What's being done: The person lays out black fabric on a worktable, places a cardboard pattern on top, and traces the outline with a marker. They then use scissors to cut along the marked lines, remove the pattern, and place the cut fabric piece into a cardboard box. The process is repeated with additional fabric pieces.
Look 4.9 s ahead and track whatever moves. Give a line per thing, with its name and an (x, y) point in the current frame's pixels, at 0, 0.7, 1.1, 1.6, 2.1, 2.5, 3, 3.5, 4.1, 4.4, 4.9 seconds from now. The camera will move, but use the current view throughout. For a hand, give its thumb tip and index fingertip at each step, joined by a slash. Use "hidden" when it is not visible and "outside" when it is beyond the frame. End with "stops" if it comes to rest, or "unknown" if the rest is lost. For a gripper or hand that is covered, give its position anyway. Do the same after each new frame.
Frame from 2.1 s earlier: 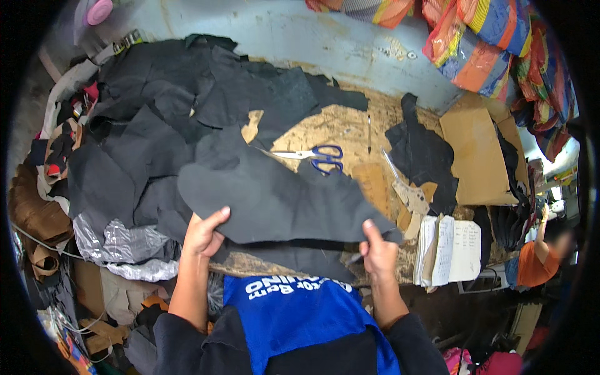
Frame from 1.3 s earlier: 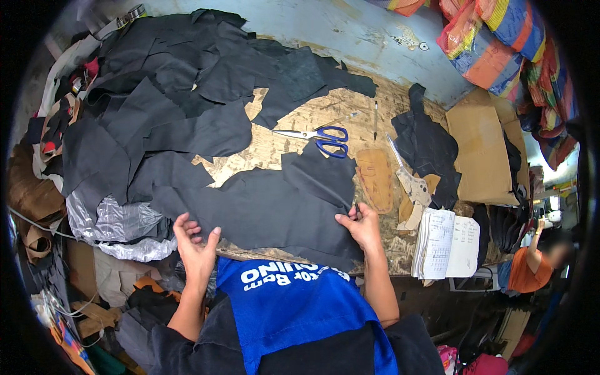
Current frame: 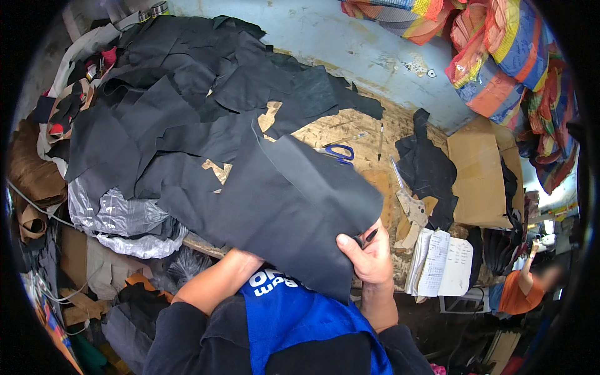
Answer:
irregular black fabric piece: (295, 206) (284, 215) (283, 209) (284, 211) (292, 220) (284, 215) (256, 82) (268, 89) stops
clear marker pen with black tip: (371, 235) (378, 236) (376, 239) (381, 226) (364, 221) (383, 209) (351, 219) (313, 229) (227, 224) (182, 206) (173, 198)
left hand: (283, 202)/(298, 195) (249, 172)/(278, 171) (243, 167)/(275, 167) (220, 164)/(257, 168) (230, 210)/(220, 185) (211, 164)/(210, 157) (203, 43)/(180, 28) (145, 236)/(135, 237) (113, 172)/(115, 181) (114, 163)/(119, 159) (97, 201)/(100, 195)
right hand: (337, 237)/(350, 196) (345, 240)/(357, 194) (344, 241)/(360, 194) (355, 231)/(367, 198) (353, 222)/(351, 219) (366, 209)/(379, 203) (324, 191)/(334, 181) (264, 227)/(265, 211) (204, 234)/(198, 227) (162, 218)/(153, 210) (154, 207)/(154, 201)

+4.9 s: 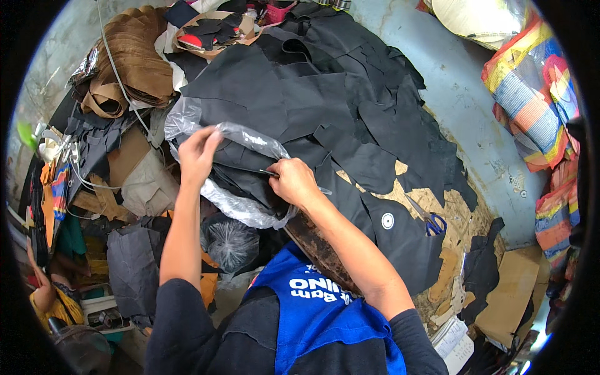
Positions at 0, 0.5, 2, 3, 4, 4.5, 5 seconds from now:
black fabric piece with round white sticker: (403, 239) (403, 239) (403, 239) (403, 239) (403, 239) (393, 246) (433, 258)
large black fabric piece with narrow tail: (244, 167) (245, 173) (406, 259) (488, 265) (319, 183) (426, 231) (426, 231)
clear plastic bag of fabric: (232, 173) (220, 159) stops
clear marker pen with black tip: (295, 182) (279, 164) hidden (471, 317) (375, 290) (417, 279) (445, 300)
left hand: (218, 136)/(222, 132) (234, 180)/(243, 175) (357, 175)/(365, 187) (369, 166)/(378, 143) (265, 102)/(265, 87) (353, 251)/(353, 245) (414, 235)/(418, 234)
right hand: (271, 177)/(273, 172) (274, 169)/(273, 166) (429, 275)/(430, 280) (466, 304)/(474, 288) (374, 285)/(385, 262) (406, 276)/(417, 280) (436, 294)/(441, 287)

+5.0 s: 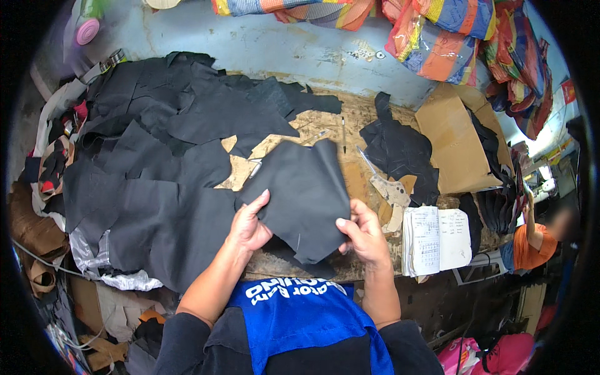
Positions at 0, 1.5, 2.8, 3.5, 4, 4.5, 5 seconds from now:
black fabric piece with round white sticker: (298, 197) (307, 106) stops
L-shaped black fabric piece: (291, 258) (291, 258) (300, 187) (270, 143) (225, 114) stops
large black fabric piece with narrow tail: (173, 230) (173, 230) (173, 230) (173, 230) (174, 229) (248, 228) (267, 201)
clear marker pen with black tip: (354, 219) hidden (409, 219) (279, 220) (234, 218) (319, 212) (364, 159)
left hand: (266, 192)/(277, 185) (244, 111)/(235, 107) (185, 182)/(222, 167) (137, 143)/(176, 124) (123, 220)/(98, 224) (196, 237)/(197, 212) (191, 231)/(195, 192)
right hand: (336, 222)/(338, 211) (359, 135)/(374, 131) (381, 205)/(384, 182) (356, 124)/(365, 108) (234, 226)/(243, 217) (311, 214)/(318, 211) (355, 169)/(355, 169)

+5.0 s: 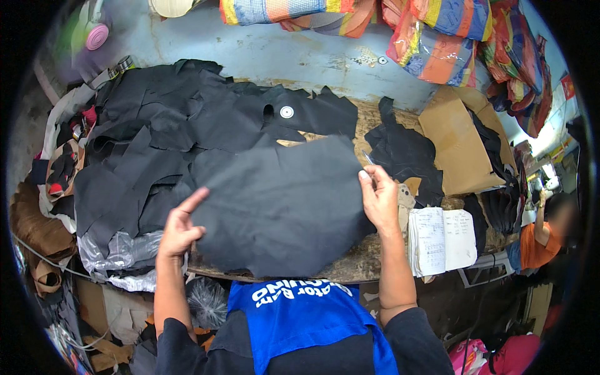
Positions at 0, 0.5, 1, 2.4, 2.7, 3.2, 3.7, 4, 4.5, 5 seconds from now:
large black fabric piece with narrow tail: (277, 202) (271, 158) (263, 164) (281, 225) (270, 224) (271, 223) (274, 223) (274, 223) (273, 219) (260, 220)
clear marker pen with black tip: (369, 161) hidden hidden (336, 215) (340, 211) (323, 224) (309, 258) (365, 235) (378, 205) (336, 247)
brown cardboard pattern: (352, 194) (352, 194) (352, 194) (352, 194) (352, 194) (352, 194) (352, 194) (352, 194) (358, 192) (317, 217)
left hand: (201, 232)/(205, 194) (142, 176)/(143, 105) (131, 178)/(135, 96) (278, 242)/(265, 215) (213, 208)/(193, 201) (210, 193)/(183, 186) (209, 193)/(184, 186) (216, 198)/(193, 180) (208, 190)/(180, 169) (208, 197)/(189, 171)
right hand: (360, 172)/(361, 171) (390, 125)/(386, 124) (398, 127)/(394, 127) (323, 216)/(326, 221) (335, 206)/(341, 190) (306, 218)/(306, 217) (290, 258)/(289, 258) (338, 224)/(337, 225) (366, 206)/(378, 199) (328, 239)/(339, 229)

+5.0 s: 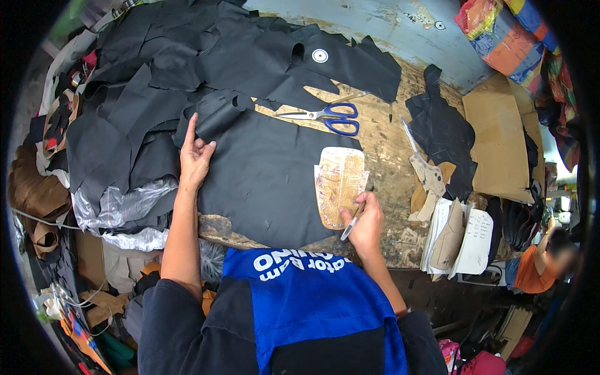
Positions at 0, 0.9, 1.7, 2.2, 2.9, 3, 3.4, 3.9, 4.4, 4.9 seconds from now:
large black fabric piece with narrow tail: (272, 178) (336, 163) (439, 95) (327, 175) (311, 187) (312, 186) (313, 185) (322, 176) (333, 170) (333, 162)
clear marker pen with black tip: (352, 221) (462, 220) (572, 231) (457, 203) (408, 231) (411, 237) (416, 239) (415, 201) (334, 206) (317, 200)
brown cardboard pattern: (340, 187) (436, 175) (548, 142) (426, 167) (390, 198) (403, 197) (408, 189) (408, 166) (296, 172) (296, 169)
left hand: (214, 145)/(194, 114) (199, 118)/(198, 108) unknown
right hand: (345, 210)/(359, 202) (440, 198)/(454, 194) (558, 186)/(569, 183) (436, 187)/(447, 177) (396, 216)/(407, 211) (404, 216)/(415, 213) (404, 208)/(418, 209) (409, 180)/(416, 180) (317, 202)/(326, 189) (301, 204)/(307, 186)

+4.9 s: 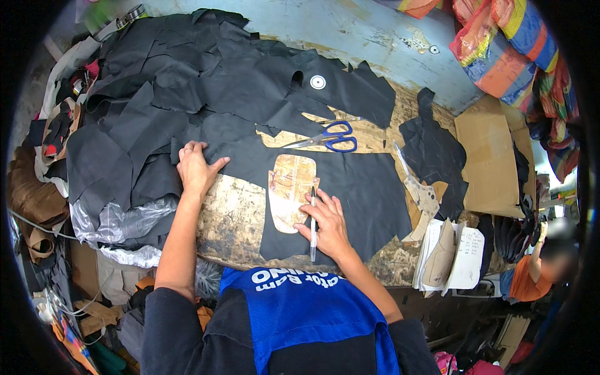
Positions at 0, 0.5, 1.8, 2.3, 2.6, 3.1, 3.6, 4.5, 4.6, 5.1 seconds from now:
large black fabric piece with narrow tail: (328, 187) (329, 187) (343, 209) (358, 209) (344, 212) (334, 210) (312, 204) (290, 200) (301, 209) (289, 197)
clear marker pen with black tip: (313, 223) (314, 226) (409, 226) (434, 255) (415, 241) (412, 243) (379, 255) (395, 234) (393, 233) (365, 226)
brown cardboard pattern: (292, 192) (294, 193) (294, 199) (295, 198) (297, 200) (286, 198) (263, 184) (340, 195) stops
left hand: (223, 159)/(204, 146) (194, 149)/(188, 127) (308, 231)/(305, 209) (309, 230)/(306, 207) (307, 222)/(300, 199) (228, 144)/(220, 137) (257, 196)/(259, 178) (330, 192)/(325, 174) (307, 177)/(306, 165) (327, 240)/(332, 204)
right hand: (297, 227)/(303, 209) (297, 229)/(304, 211) (412, 215)/(415, 211) (428, 224)/(436, 227) (412, 222)/(416, 220) (405, 224)/(410, 220) (377, 235)/(382, 233) (388, 213)/(389, 208) (386, 213)/(388, 208) (350, 222)/(367, 198)

